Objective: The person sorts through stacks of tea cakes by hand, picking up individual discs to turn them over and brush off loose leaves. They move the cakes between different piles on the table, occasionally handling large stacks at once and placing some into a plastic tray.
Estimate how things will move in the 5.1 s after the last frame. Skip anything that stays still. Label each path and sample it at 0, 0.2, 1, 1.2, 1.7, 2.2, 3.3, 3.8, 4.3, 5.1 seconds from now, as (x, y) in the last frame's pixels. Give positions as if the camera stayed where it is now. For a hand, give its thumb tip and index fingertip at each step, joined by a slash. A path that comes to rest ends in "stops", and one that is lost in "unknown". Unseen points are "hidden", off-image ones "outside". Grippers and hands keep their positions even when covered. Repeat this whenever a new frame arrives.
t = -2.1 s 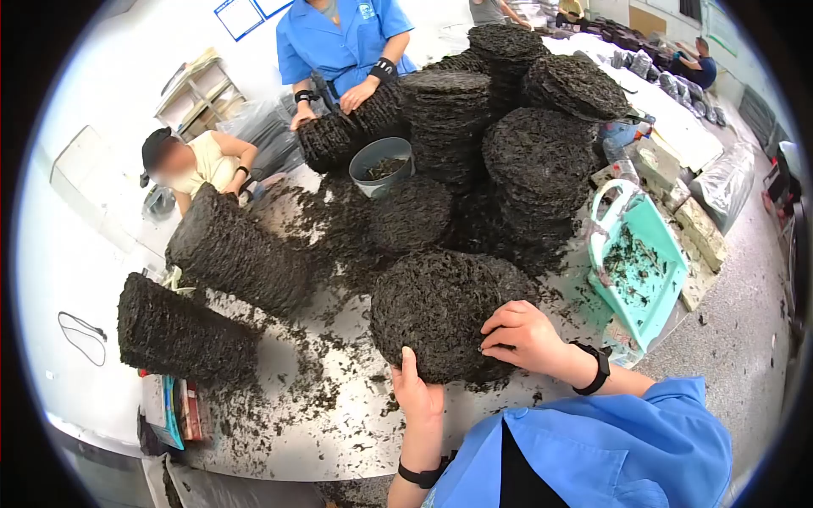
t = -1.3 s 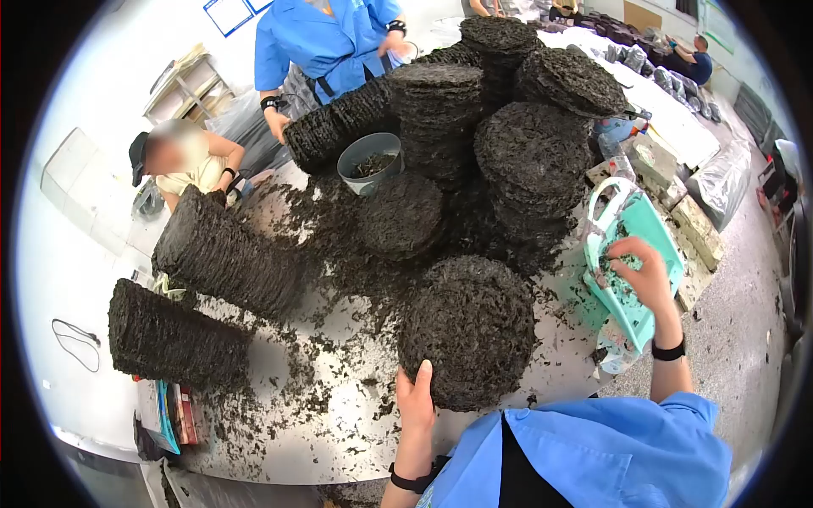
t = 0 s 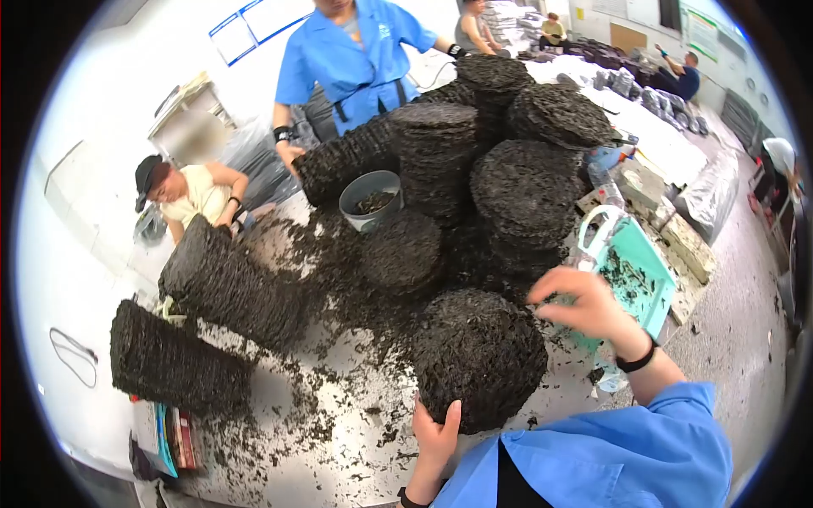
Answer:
dark round tea cake: (480, 362) (480, 365) (364, 384) (364, 384) hidden hidden hidden hidden hidden hidden
dark round tea cake: (469, 347) (469, 347) (469, 347) (468, 347) (347, 358) (362, 386) hidden hidden hidden hidden
dark round tea cake: hidden hidden hidden hidden (469, 356) (469, 351) (365, 384) stops
dark round tea cake: hidden hidden hidden hidden hidden hidden (470, 346) (469, 345) (467, 343) (446, 324)
left hand: (454, 402)/(434, 383) (461, 410)/(441, 393) (339, 400)/(304, 400) (465, 405)/(444, 368) (342, 392)/(326, 387) (501, 405)/(491, 374) (494, 400)/(471, 361) (498, 394)/(478, 357) (497, 392)/(487, 354) (453, 374)/(445, 348)
right hand: (541, 316)/(536, 301) (481, 339)/(478, 328) (530, 324)/(522, 303) (532, 329)/(514, 308) (515, 346)/(510, 323) (528, 340)/(517, 319) (529, 342)/(515, 314) (525, 343)/(516, 319) stops

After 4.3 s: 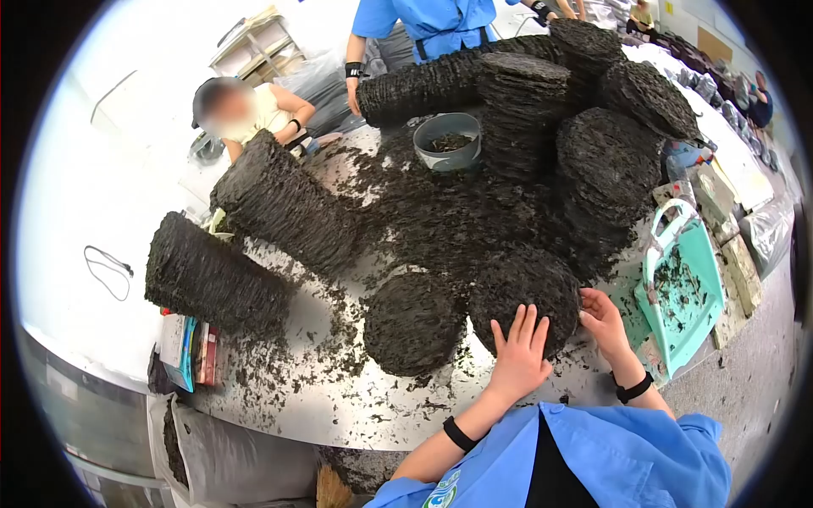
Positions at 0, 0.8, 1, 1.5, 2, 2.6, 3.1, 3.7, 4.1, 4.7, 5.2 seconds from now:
dark round tea cake: (523, 302) (512, 276) (407, 284) (405, 318) hidden hidden hidden hidden hidden hidden hidden
dark round tea cake: hidden (545, 303) (545, 303) (520, 301) (403, 290) (394, 316) hidden hidden hidden hidden hidden
dark round tea cake: hidden hidden hidden hidden (525, 305) (464, 269) (389, 312) (389, 312) hidden hidden hidden
dark round tea cake: hidden hidden hidden hidden hidden (525, 304) (526, 302) (525, 291) (396, 302) (396, 310) hidden
dark round tea cake: hidden hidden hidden hidden hidden hidden hidden hidden (536, 293) (499, 265) (396, 305)
short stack of tea cakes: (523, 309) (523, 309) (523, 309) (523, 309) (523, 309) (523, 309) (523, 309) (533, 298) (538, 300) (541, 300) (535, 294)
left hand: (543, 360)/(544, 318) (510, 330)/(509, 300) (376, 320)/(372, 310) (542, 355)/(534, 313) (359, 326)/(354, 323) (438, 318)/(428, 303) (498, 350)/(482, 313) (521, 344)/(517, 311) (357, 339)/(324, 326) (494, 328)/(482, 302) (546, 350)/(518, 302)
right hand: (578, 314)/(580, 291) (579, 316)/(581, 292) (577, 317)/(581, 290) (577, 324)/(580, 285) (573, 319)/(579, 292) (594, 308)/(590, 291) (582, 306)/(579, 293) (577, 293)/(545, 283) (591, 300)/(558, 283) (585, 311)/(554, 289) (578, 316)/(547, 291)

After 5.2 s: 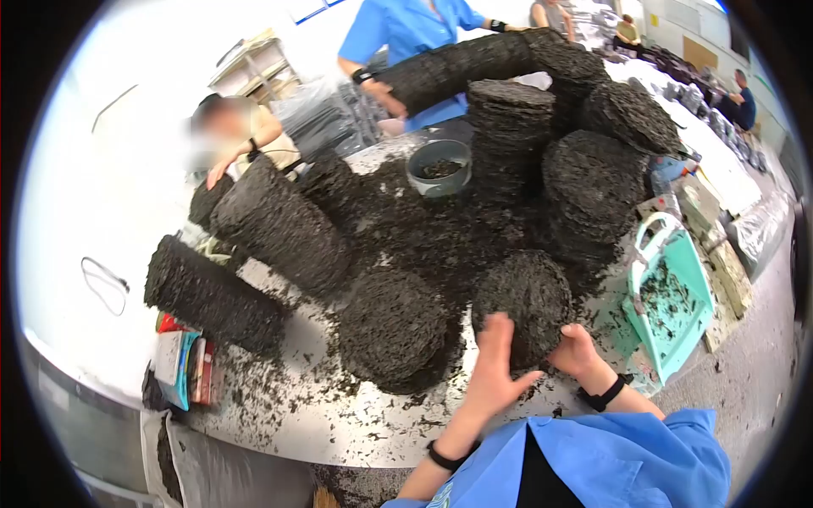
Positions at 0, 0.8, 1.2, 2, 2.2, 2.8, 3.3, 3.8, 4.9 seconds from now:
dark round tea cake: (522, 305) (397, 307) (392, 312) (392, 312) (392, 312) hidden hidden hidden hidden
short stack of tea cakes: (522, 310) (529, 296) (529, 299) (498, 298) (499, 309) (393, 327) (472, 311) (427, 338) hidden
left hand: (535, 363)/(507, 319) (371, 345)/(338, 330) (549, 357)/(534, 317) (451, 337)/(463, 315) (446, 342)/(457, 323) (352, 378)/(355, 371) (442, 330)/(410, 301) (416, 381)/(396, 358) unknown
right hand: (565, 330)/(535, 308) (577, 319)/(549, 296) (555, 346)/(541, 314) (529, 361)/(523, 329) (567, 296)/(568, 277) (419, 345)/(395, 333) (528, 314)/(524, 297) (467, 366)/(472, 316) unknown

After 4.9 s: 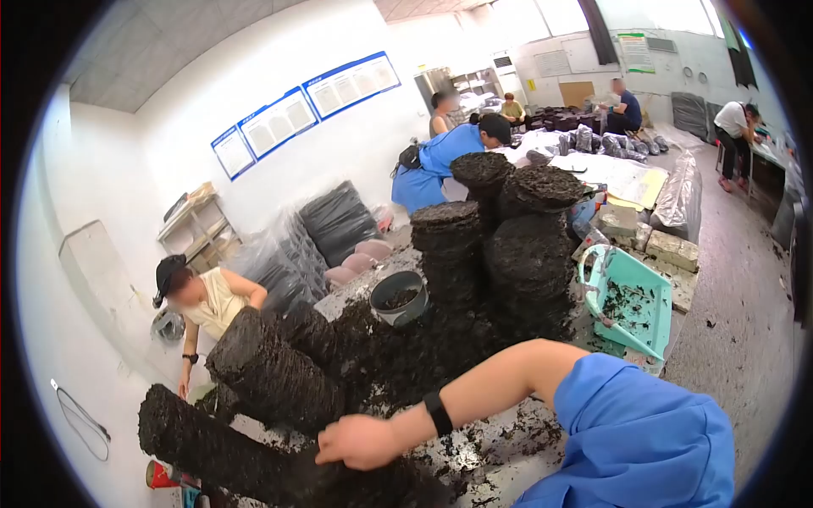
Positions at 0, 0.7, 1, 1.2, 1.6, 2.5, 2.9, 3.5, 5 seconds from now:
short stack of tea cakes: hidden outside outside outside outside (370, 358) (370, 344) stops
dark round tea cake: hidden (360, 362) (346, 350) (363, 357) (427, 345) (452, 330) (362, 322) (366, 333) (366, 333)
thick stack of tea cakes: (530, 263) (530, 263) (530, 263) (530, 263) (530, 263) (530, 263) (530, 263) (530, 263) (406, 450)

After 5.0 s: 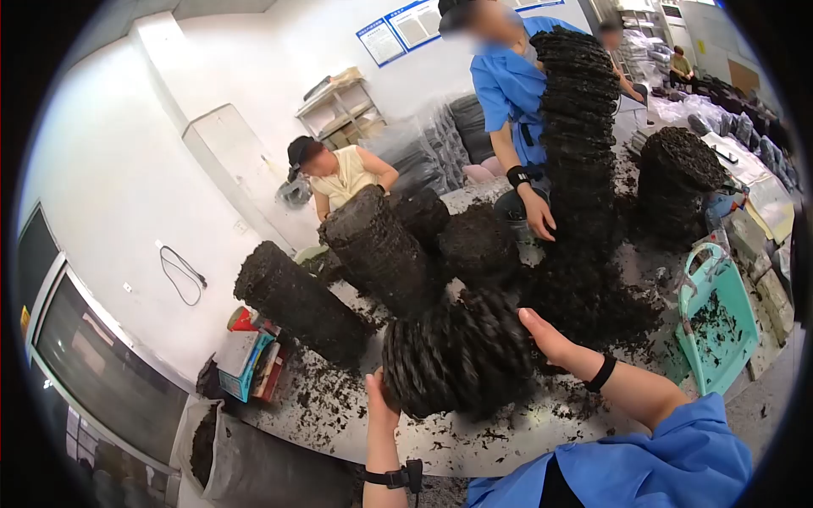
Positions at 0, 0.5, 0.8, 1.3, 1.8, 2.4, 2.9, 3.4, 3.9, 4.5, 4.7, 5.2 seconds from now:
thick stack of tea cakes: (457, 354) (456, 365) (454, 370) (457, 373) (456, 388) (416, 337) (464, 158) (471, 169) (477, 167) (479, 170) stops
left hand: (376, 372)/(396, 357) (369, 393)/(388, 377) (393, 394)/(402, 385) (413, 404)/(396, 392) (429, 420)/(401, 402) (403, 395)/(369, 367) (438, 178)/(419, 169) (457, 180)/(441, 172) (464, 193)/(448, 176) (470, 192)/(451, 178) (471, 193)/(451, 180) (472, 196)/(457, 182)
right hand: (519, 313)/(508, 319) (513, 310)/(490, 321) (493, 329)/(495, 326) (460, 320)/(488, 310) (445, 336)/(487, 327) (443, 331)/(453, 285) (495, 156)/(496, 135) (500, 182)/(505, 165) (505, 184)/(511, 164) (506, 189)/(514, 170) stops

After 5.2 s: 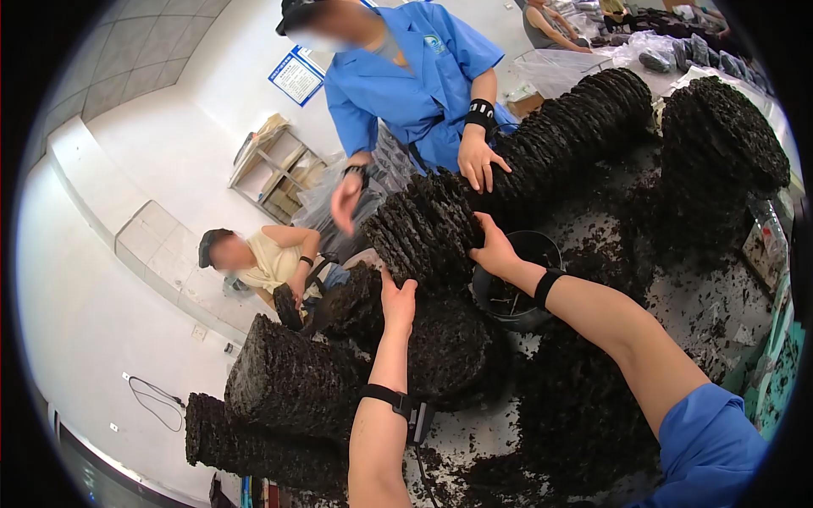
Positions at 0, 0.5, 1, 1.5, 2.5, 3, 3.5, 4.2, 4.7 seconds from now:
thick stack of tea cakes: (424, 230) (425, 221) (438, 243) stops
tall stack of tea cakes: (286, 377) (286, 377) (286, 377) (286, 377) (284, 378) (267, 411) outside outside outside
left hand: (412, 281)/(385, 261) (418, 290)/(387, 269) outside/(335, 504) outside/(397, 506) (248, 408)/(238, 393) (228, 476)/(229, 468) outside outside outside
right hand: (473, 253)/(476, 214) (476, 244)/(477, 206) outside outside (330, 401)/(345, 385) (296, 389)/(310, 387) outside outside outside

